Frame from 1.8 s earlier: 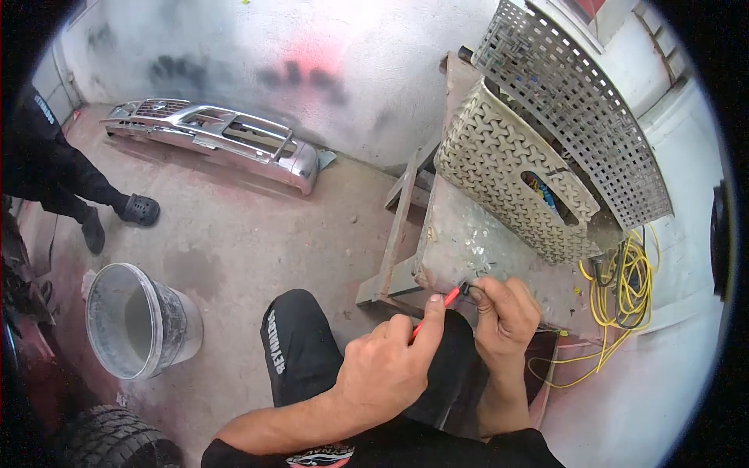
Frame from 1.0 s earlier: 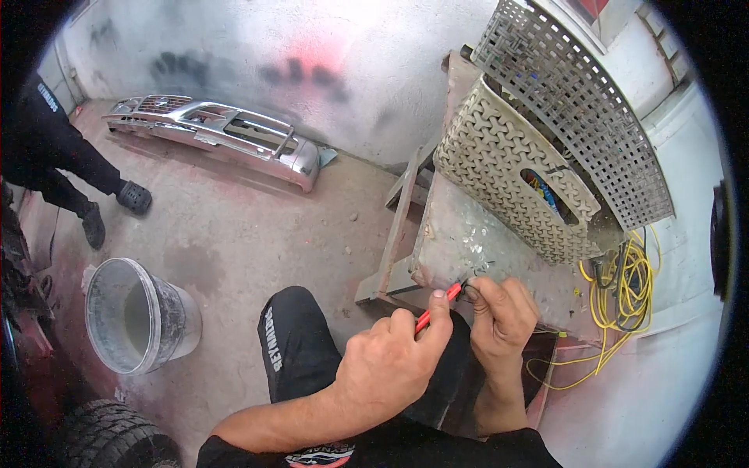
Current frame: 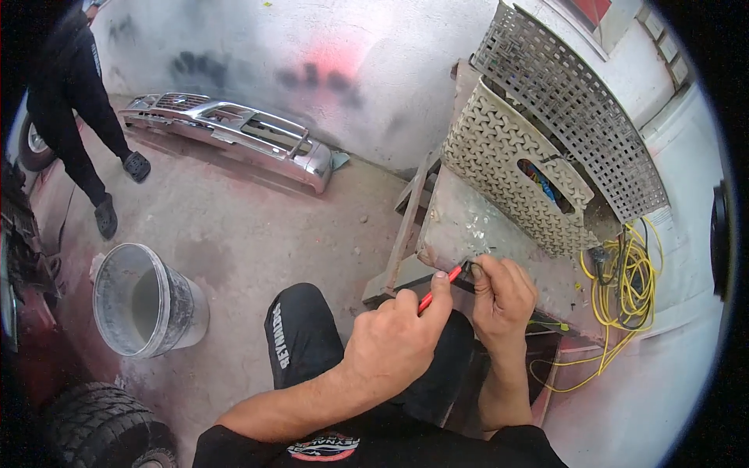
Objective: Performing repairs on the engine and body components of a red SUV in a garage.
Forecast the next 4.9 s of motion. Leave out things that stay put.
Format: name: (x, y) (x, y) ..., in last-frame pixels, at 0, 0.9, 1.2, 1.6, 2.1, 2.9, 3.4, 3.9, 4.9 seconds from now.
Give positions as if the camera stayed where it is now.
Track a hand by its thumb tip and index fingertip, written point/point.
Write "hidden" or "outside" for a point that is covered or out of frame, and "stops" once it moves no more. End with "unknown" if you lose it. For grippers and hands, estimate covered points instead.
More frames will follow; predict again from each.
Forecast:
red utility knife: (440, 288) (446, 273) (443, 279) (453, 289) (447, 284) (417, 297) (410, 297) (446, 287) (450, 297)
small black plastic clip: (468, 267) (464, 258) (468, 259) (476, 256) (464, 251) (471, 260) (476, 264) (475, 263) (477, 272)
left hand: (422, 323)/(442, 276) (435, 317)/(434, 274) (433, 322)/(433, 283) (441, 327)/(443, 289) (435, 325)/(437, 288) (398, 331)/(404, 296) (394, 331)/(396, 297) (426, 321)/(435, 284) (436, 328)/(446, 287)
right hand: (472, 269)/(480, 262) (472, 270)/(474, 250) (479, 257)/(479, 249) (486, 248)/(482, 245) (477, 240)/(474, 234) (478, 267)/(476, 249) (485, 273)/(481, 260) (484, 270)/(483, 259) (485, 276)/(491, 271)

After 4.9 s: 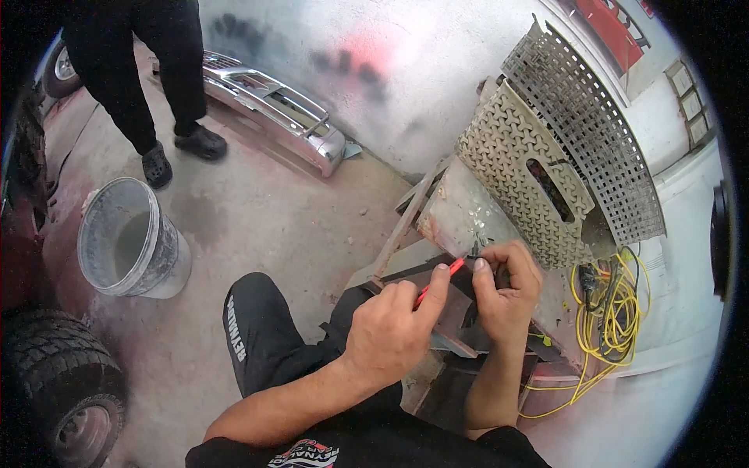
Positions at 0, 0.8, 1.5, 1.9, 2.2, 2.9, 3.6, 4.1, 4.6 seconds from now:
red utility knife: (442, 278) (445, 280) (449, 281) (452, 281) (451, 284) (454, 283) (465, 281) (430, 279) (470, 267)
small black plastic clip: (473, 259) (474, 258) (476, 255) (478, 259) (478, 259) (478, 257) (491, 258) (456, 251) (463, 250)
left hand: (422, 309)/(440, 267) (425, 310)/(447, 269) (428, 313)/(446, 270) (431, 312)/(452, 271) (430, 312)/(451, 270) (428, 315)/(448, 272) (443, 311)/(459, 273) (413, 312)/(420, 269) (455, 302)/(450, 275)
right hand: (480, 264)/(486, 260) (480, 260)/(486, 258) (480, 263)/(486, 259) (479, 266)/(484, 260) (479, 269)/(485, 262) (478, 268)/(484, 262) (487, 266)/(491, 263) (465, 261)/(469, 255) (499, 260)/(504, 253)

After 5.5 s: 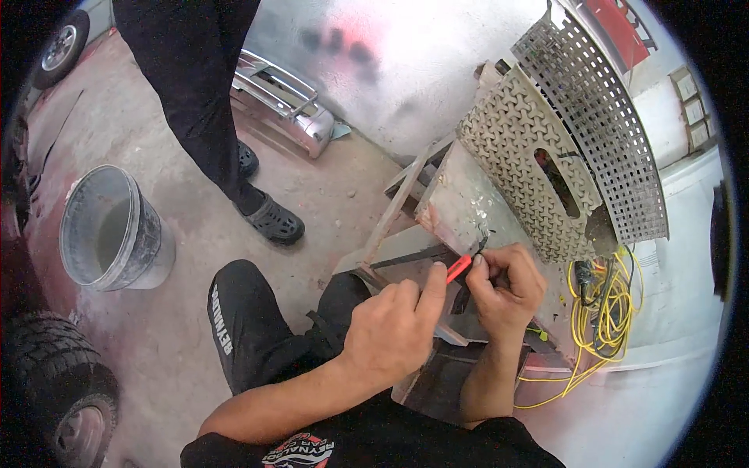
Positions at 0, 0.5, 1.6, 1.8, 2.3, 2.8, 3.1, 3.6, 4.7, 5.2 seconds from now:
left hand: (429, 306)/(434, 264) (433, 304)/(431, 280) (428, 300)/(426, 278) (431, 304)/(430, 283) (430, 303)/(429, 282) (429, 306)/(426, 287) (431, 307)/(430, 283) (425, 306)/(424, 285) (432, 313)/(430, 288) (425, 308)/(422, 286)

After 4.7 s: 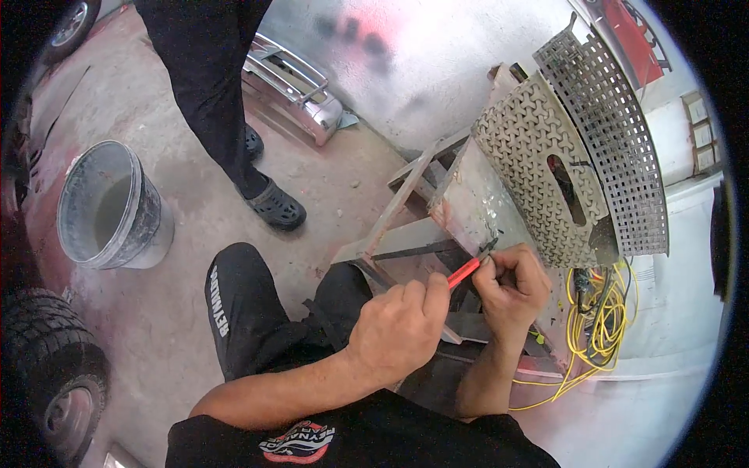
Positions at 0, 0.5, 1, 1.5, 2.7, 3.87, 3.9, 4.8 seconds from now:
red utility knife: (461, 273) (457, 269) (437, 259) (420, 264) (444, 258) (451, 266) stops
small black plastic clip: (487, 249) (487, 251) (495, 233) (488, 244) (487, 252) (485, 252) (485, 252) (491, 243)
left hand: (434, 306)/(434, 280) (427, 300)/(426, 278) (421, 287)/(416, 268) (407, 287)/(405, 265) (423, 283)/(427, 258) (425, 290)/(439, 254) stops
right hand: (486, 260)/(493, 262) (486, 264)/(494, 264) (496, 245)/(503, 250) (513, 270)/(525, 253) (489, 263)/(503, 269) (486, 260)/(490, 252) (488, 260)/(490, 252) (500, 242)/(498, 238)

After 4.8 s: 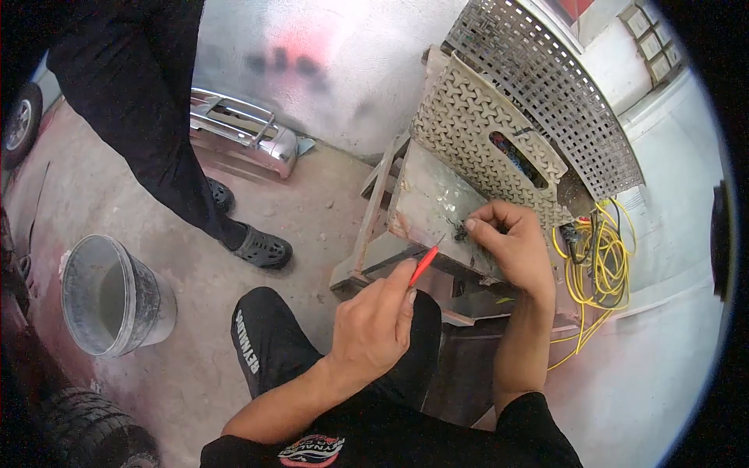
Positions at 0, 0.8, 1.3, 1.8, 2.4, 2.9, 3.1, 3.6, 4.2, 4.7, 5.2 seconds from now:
red utility knife: (424, 263) (434, 263) (440, 270) (447, 271) (443, 271) (445, 272) (445, 273) (437, 273) (442, 271) stops
small black plastic clip: (461, 232) (456, 242) (455, 245) (460, 244) stops
left hand: (408, 293)/(407, 264) (418, 295)/(417, 263) (420, 306)/(421, 268) (425, 304)/(426, 270) (420, 304)/(423, 271) stops
right hand: (469, 228)/(468, 224) (464, 251)/(470, 246) (457, 257)/(464, 249) (460, 256)/(469, 250) (459, 258)/(467, 253) stops

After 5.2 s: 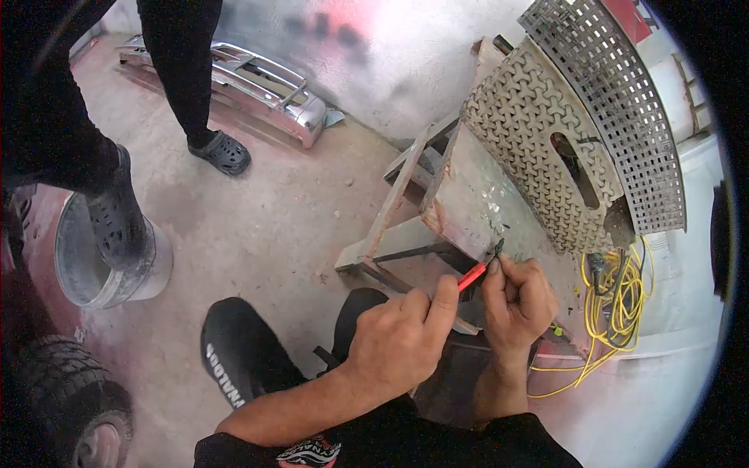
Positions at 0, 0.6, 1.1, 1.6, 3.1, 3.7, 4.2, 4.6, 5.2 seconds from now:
red utility knife: (469, 277) (466, 267) (455, 271) (470, 276) (473, 268) (470, 268) (467, 271) (446, 266) (436, 263)
small black plastic clip: (496, 249) (488, 241) (489, 242) (493, 244) (494, 245) (493, 241) (493, 242) (503, 239) (526, 250)
left hand: (434, 317)/(443, 278) (436, 306)/(441, 272) (432, 307)/(439, 272) (439, 313)/(446, 278) (444, 313)/(448, 271) (444, 313)/(446, 273) (441, 312)/(441, 282) (427, 296)/(425, 276) (415, 293)/(411, 276)
right hand: (491, 264)/(501, 269) (487, 257)/(496, 258) (486, 257)/(498, 259) (490, 257)/(500, 260) (488, 261)/(499, 262) (488, 257)/(498, 258) (489, 257)/(499, 257) (502, 258)/(511, 256) (533, 266)/(540, 262)

